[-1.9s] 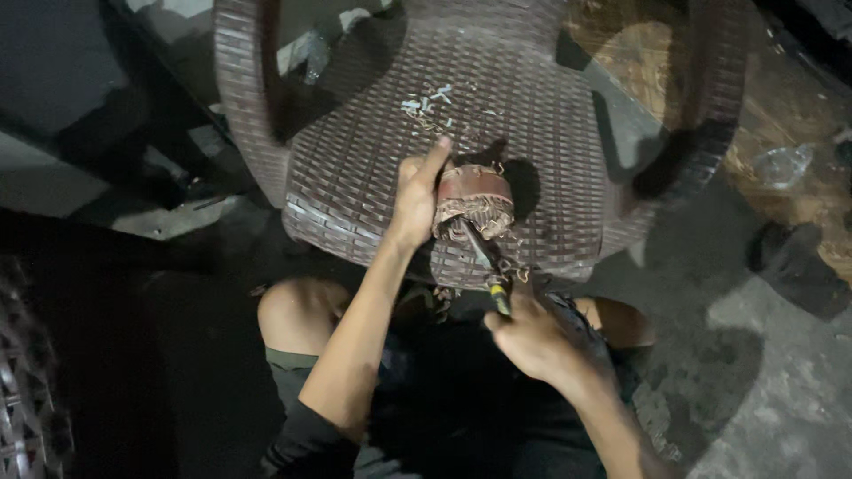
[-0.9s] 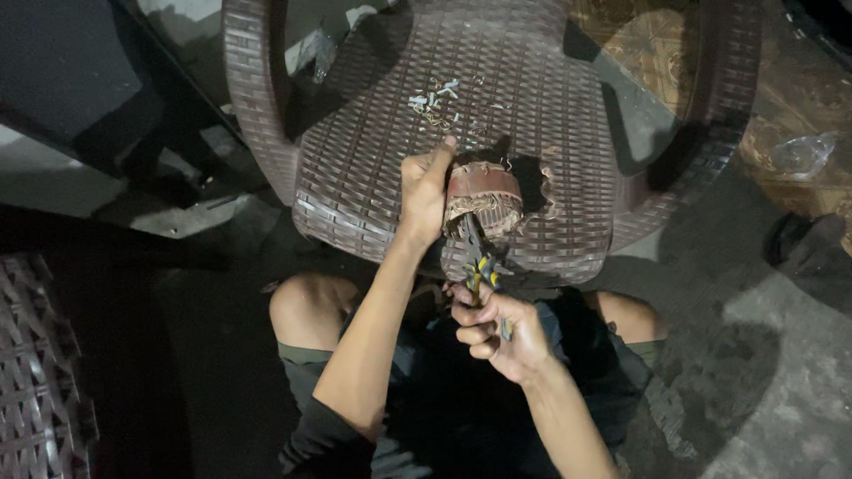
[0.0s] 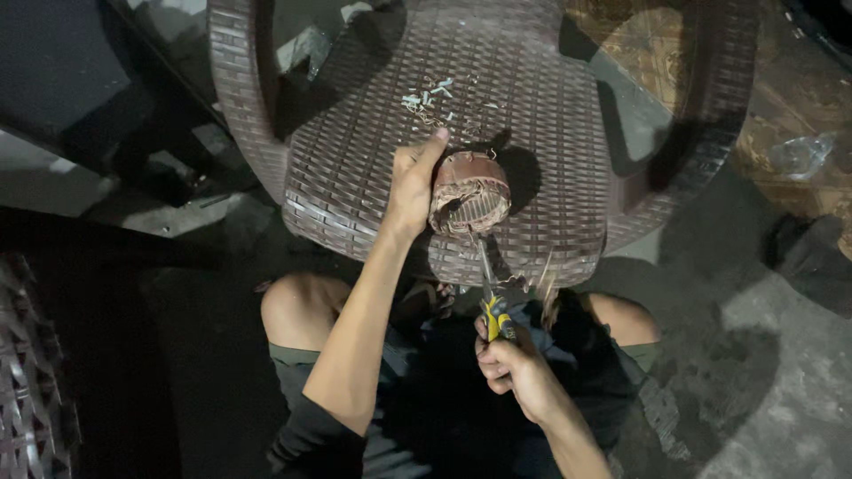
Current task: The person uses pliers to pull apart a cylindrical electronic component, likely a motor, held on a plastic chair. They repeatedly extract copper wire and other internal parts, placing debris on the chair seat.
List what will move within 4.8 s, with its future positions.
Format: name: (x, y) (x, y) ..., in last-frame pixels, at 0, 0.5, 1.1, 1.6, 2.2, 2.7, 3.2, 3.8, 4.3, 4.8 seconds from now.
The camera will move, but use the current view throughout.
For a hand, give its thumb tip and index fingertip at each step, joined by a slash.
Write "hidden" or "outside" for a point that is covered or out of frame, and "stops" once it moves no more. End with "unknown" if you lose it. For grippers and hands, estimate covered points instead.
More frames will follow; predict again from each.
cylindrical motor stator with copper windings: (470, 193) (476, 186) (478, 199) (480, 204) (495, 196) (500, 184) (480, 189) (479, 186) stops
yellow and black pliers: (493, 303) (492, 301) (518, 340) (562, 220) (561, 215) (545, 209) (548, 223) (501, 243) (486, 226) (477, 215)
tangle of copper wire: hidden hidden (413, 318) (382, 255) (379, 143) (394, 70) stops
left hand: (441, 132)/(447, 174) (464, 202)/(453, 156) (440, 204)/(495, 162) (467, 190)/(507, 147) (386, 102)/(400, 85) (465, 179)/(461, 164) (447, 141)/(459, 160) (449, 139)/(456, 176) stops
right hand: (486, 354)/(482, 337) (481, 351)/(482, 338) (526, 387)/(520, 349) (510, 240)/(536, 228) (503, 232)/(524, 223) (485, 217)/(510, 203) (512, 264)/(518, 244) (512, 280)/(536, 250) (486, 266)/(520, 232) (474, 237)/(486, 223)

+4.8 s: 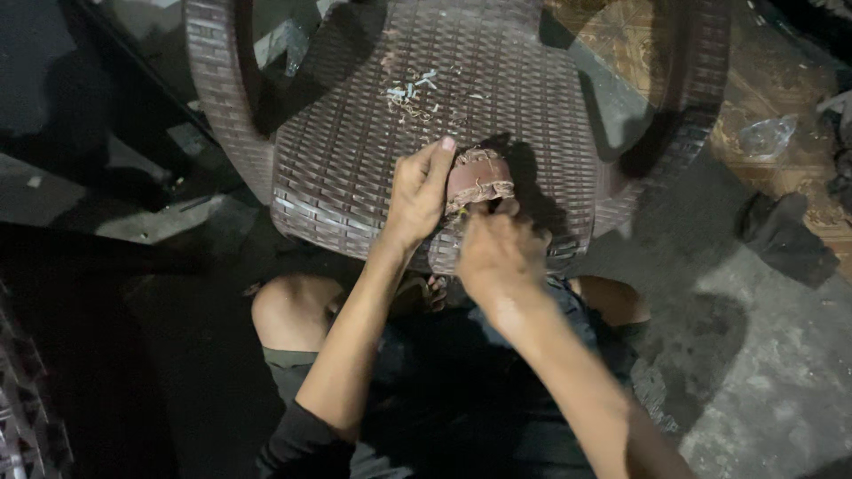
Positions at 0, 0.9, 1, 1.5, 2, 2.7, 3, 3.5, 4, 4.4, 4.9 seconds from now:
yellow and black pliers: (474, 213) (498, 239) (494, 239) (488, 237) (494, 236) (489, 241) (485, 243) (490, 246) (483, 245) (484, 253) (485, 263)
left hand: (449, 143)/(450, 170) (439, 137)/(449, 174) (445, 141)/(445, 177) (458, 144)/(454, 183) (460, 142)/(455, 180) (460, 140)/(458, 178) (460, 140)/(455, 179) (465, 146)/(461, 188) (465, 144)/(468, 182) (469, 149)/(469, 164) (469, 155)/(467, 165)
right hand: (472, 235)/(483, 221) (496, 265)/(520, 226) (498, 274)/(516, 231) (471, 250)/(517, 237) (496, 263)/(506, 256) (511, 274)/(488, 271) (507, 276)/(480, 274) (487, 277)/(516, 261) (481, 278)/(508, 246) (496, 295)/(489, 288) (498, 300)/(484, 296)

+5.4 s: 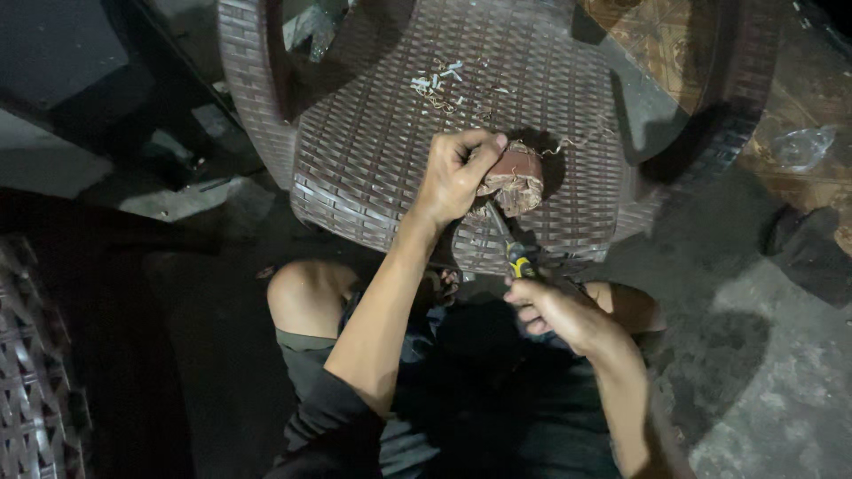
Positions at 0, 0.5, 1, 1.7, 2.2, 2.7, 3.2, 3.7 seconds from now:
yellow and black pliers: (514, 249) (513, 250) (508, 251) (501, 243) (516, 242) (512, 255) (517, 268) (505, 277)
left hand: (500, 143)/(498, 157) (500, 137)/(494, 156) (498, 137)/(488, 157) (489, 136)/(474, 166) (493, 130)/(477, 167) (494, 122)/(491, 159) (490, 122)/(489, 159) (485, 128)/(477, 164)
right hand: (506, 293)/(506, 289) (500, 292)/(552, 250) (498, 289)/(545, 267) (488, 276)/(536, 246) (517, 282)/(521, 283) (530, 294)/(511, 288) (527, 312)/(498, 304) (503, 310)/(497, 307)

